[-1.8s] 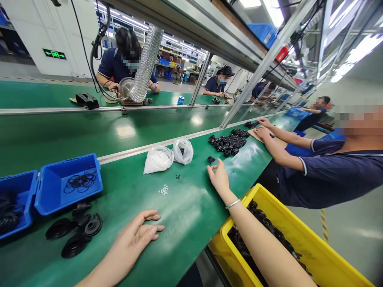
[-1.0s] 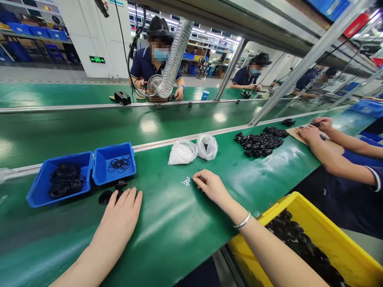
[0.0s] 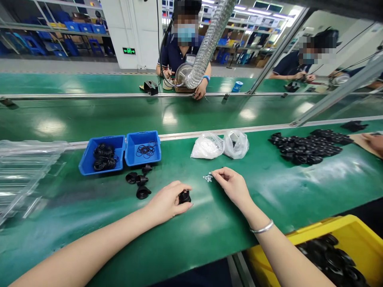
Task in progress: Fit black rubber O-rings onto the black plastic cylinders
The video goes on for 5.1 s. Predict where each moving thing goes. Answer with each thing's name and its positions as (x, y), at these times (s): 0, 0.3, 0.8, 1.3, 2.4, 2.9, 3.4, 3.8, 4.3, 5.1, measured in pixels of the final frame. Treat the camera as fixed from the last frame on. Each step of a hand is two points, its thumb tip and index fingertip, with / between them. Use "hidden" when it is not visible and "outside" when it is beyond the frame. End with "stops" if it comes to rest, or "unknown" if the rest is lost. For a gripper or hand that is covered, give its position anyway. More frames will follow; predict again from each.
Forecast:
left hand: (191, 205)/(192, 192) (196, 206)/(196, 197) (197, 206)/(201, 198) (196, 205)/(197, 195) (192, 204)/(196, 193) (196, 202)/(197, 194) (195, 201)/(197, 192) (193, 204)/(197, 195) (191, 202)/(195, 191) (191, 203)/(194, 191)
right hand: (213, 172)/(213, 177) (207, 181)/(206, 185) (205, 185)/(205, 189) (196, 197)/(194, 201) (208, 189)/(204, 190) (226, 172)/(225, 173) (197, 193)/(196, 195) (192, 197)/(188, 197) (195, 205)/(184, 194) (198, 207)/(184, 195)

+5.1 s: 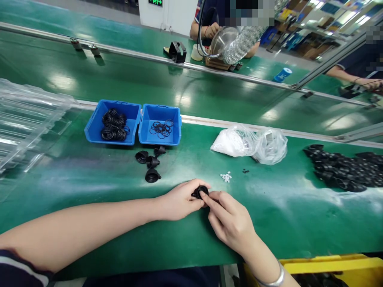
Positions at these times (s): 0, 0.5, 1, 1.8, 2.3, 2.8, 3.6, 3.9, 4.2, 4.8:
black plastic cylinder: (201, 193) (204, 198) (199, 213) hidden hidden hidden hidden hidden hidden hidden
black plastic cylinder: (160, 151) (160, 151) (160, 151) (160, 151) (160, 151) (163, 168) (209, 189) (208, 192) (202, 205) (202, 196)
left hand: (207, 203)/(212, 190) (215, 196)/(214, 197) (205, 208)/(207, 197) (207, 213)/(216, 201) (165, 180)/(171, 165) (172, 169)/(174, 152) (211, 203)/(217, 174) (213, 202)/(215, 194) (226, 224)/(216, 207) (210, 211)/(212, 196)
right hand: (213, 209)/(200, 192) (225, 200)/(219, 184) (199, 225)/(199, 201) (310, 182)/(317, 180) (243, 179)/(238, 180) (232, 170)/(232, 174) (233, 171)/(232, 177) (233, 172)/(232, 176) (233, 172)/(233, 177) (213, 202)/(209, 203)

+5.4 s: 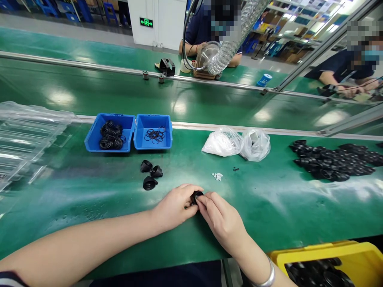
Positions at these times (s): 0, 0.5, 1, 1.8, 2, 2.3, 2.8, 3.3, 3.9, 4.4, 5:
black plastic cylinder: (196, 198) (200, 201) (201, 199) (196, 197) (195, 197) (195, 195) (195, 196) (205, 208) (289, 179) hidden hidden
left hand: (194, 206)/(203, 193) (203, 208)/(206, 197) (205, 209)/(205, 197) (202, 207)/(205, 198) (200, 207)/(204, 198) (198, 206)/(204, 195) (204, 208)/(206, 194) (205, 203)/(206, 197) (204, 209)/(207, 201) (206, 210)/(207, 207) (207, 211)/(208, 210)
right hand: (201, 202)/(198, 199) (220, 191)/(216, 192) (243, 171)/(239, 171) (203, 198)/(200, 199) (203, 201)/(197, 199) (205, 209)/(196, 196) (215, 204)/(209, 187) (207, 216)/(198, 197) (279, 178)/(285, 176) (295, 178)/(306, 174) (292, 167)/(305, 164)

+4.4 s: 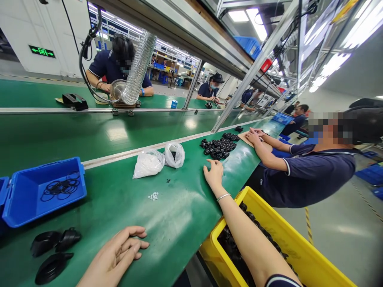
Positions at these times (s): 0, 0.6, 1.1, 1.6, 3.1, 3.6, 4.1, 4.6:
black plastic cylinder: (53, 268) (53, 268) (53, 268) (64, 255) (127, 237) (129, 238) stops
left hand: (139, 240)/(146, 234) (141, 240)/(147, 237) (117, 249)/(126, 229) (68, 263)/(71, 243) (132, 247)/(134, 227) (127, 251)/(135, 225) (133, 246)/(138, 227) (134, 244)/(137, 228)
right hand: (205, 166)/(209, 161) (202, 159)/(207, 154) (168, 188)/(168, 190) (156, 195)/(156, 196) (136, 233)/(133, 237) (131, 242)/(127, 243) (152, 207)/(150, 208) (169, 180)/(168, 181)

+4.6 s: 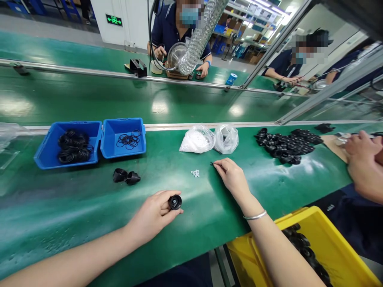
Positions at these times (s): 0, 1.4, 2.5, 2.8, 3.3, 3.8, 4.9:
black plastic cylinder: (175, 203) (172, 199) (170, 197) (170, 198) (171, 200) (175, 217) hidden
left hand: (180, 209)/(181, 196) (175, 208)/(180, 194) (174, 206)/(179, 193) (174, 207)/(179, 193) (175, 199)/(182, 194) (179, 212)/(185, 201) (128, 189)/(144, 176)
right hand: (215, 165)/(213, 165) (182, 209)/(171, 197) (181, 211)/(167, 196) (182, 212)/(169, 197) (188, 201)/(180, 185) (175, 223)/(171, 206) (217, 172)/(215, 174)

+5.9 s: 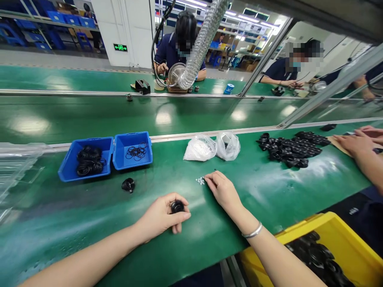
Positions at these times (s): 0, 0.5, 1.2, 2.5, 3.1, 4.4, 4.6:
black plastic cylinder: (177, 207) (179, 207) (180, 208) (179, 205) (179, 205) (182, 214) (184, 219)
left hand: (192, 213)/(188, 206) (185, 216)/(189, 203) (181, 216)/(187, 203) (186, 215)/(188, 203) (184, 213)/(187, 199) (183, 209)/(189, 201) (186, 217)/(191, 203)
right hand: (206, 177)/(205, 180) (186, 208)/(183, 210) (184, 208)/(183, 214) (186, 203)/(183, 206) (189, 215)/(177, 204) (186, 220)/(180, 201) (186, 226)/(182, 208)

